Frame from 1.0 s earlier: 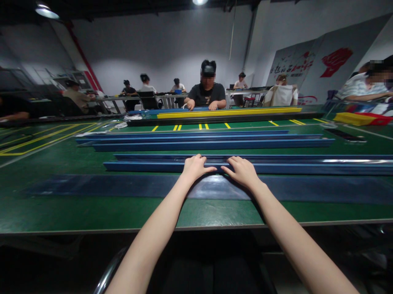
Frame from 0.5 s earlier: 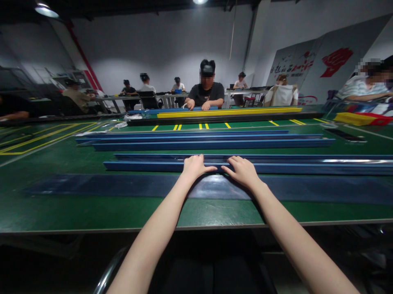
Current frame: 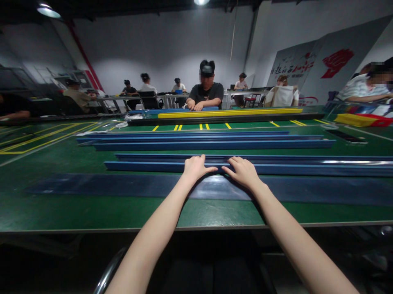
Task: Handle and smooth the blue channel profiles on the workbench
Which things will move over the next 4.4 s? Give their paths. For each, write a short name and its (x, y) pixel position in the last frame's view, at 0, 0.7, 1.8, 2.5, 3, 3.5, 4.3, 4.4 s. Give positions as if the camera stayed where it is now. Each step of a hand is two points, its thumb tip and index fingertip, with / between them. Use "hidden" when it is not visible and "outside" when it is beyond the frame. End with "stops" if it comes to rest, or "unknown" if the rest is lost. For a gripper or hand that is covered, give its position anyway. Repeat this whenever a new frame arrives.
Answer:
left hand: (218, 169)/(203, 161) (217, 169)/(207, 164) (217, 170)/(207, 163) (218, 170)/(207, 164) (218, 171)/(211, 166) stops
right hand: (223, 168)/(228, 166) (223, 168)/(228, 166) (223, 167)/(228, 167) (225, 166)/(229, 167) (230, 167)/(234, 169) (234, 167)/(239, 169) stops

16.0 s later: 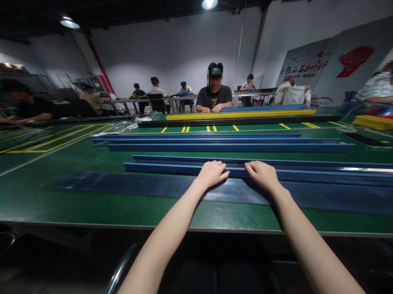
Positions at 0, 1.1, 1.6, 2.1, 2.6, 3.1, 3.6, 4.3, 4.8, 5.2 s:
right hand: (245, 165)/(248, 173) (246, 164)/(248, 173) (246, 165)/(248, 173) (246, 164)/(248, 173) (246, 165)/(248, 173) (246, 164)/(248, 173) (246, 164)/(248, 173) (246, 164)/(248, 173) (235, 171)/(237, 171) (235, 170)/(237, 171)

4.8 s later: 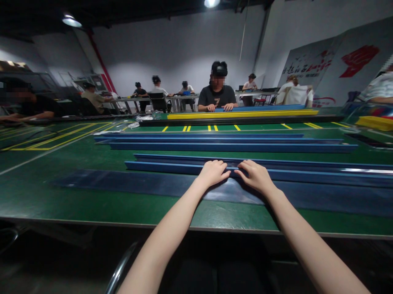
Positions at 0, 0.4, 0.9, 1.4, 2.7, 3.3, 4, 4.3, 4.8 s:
long blue U-channel profile: (240, 169) (240, 169) (246, 169) (251, 169) stops
left hand: (230, 172)/(224, 171) (229, 173)/(224, 170) (228, 172)/(222, 168) (227, 169)/(219, 166) (213, 158)/(209, 159) stops
right hand: (236, 171)/(238, 171) (236, 170)/(238, 171) (247, 169)/(249, 170) (251, 168)/(254, 170) (243, 166)/(246, 173) stops

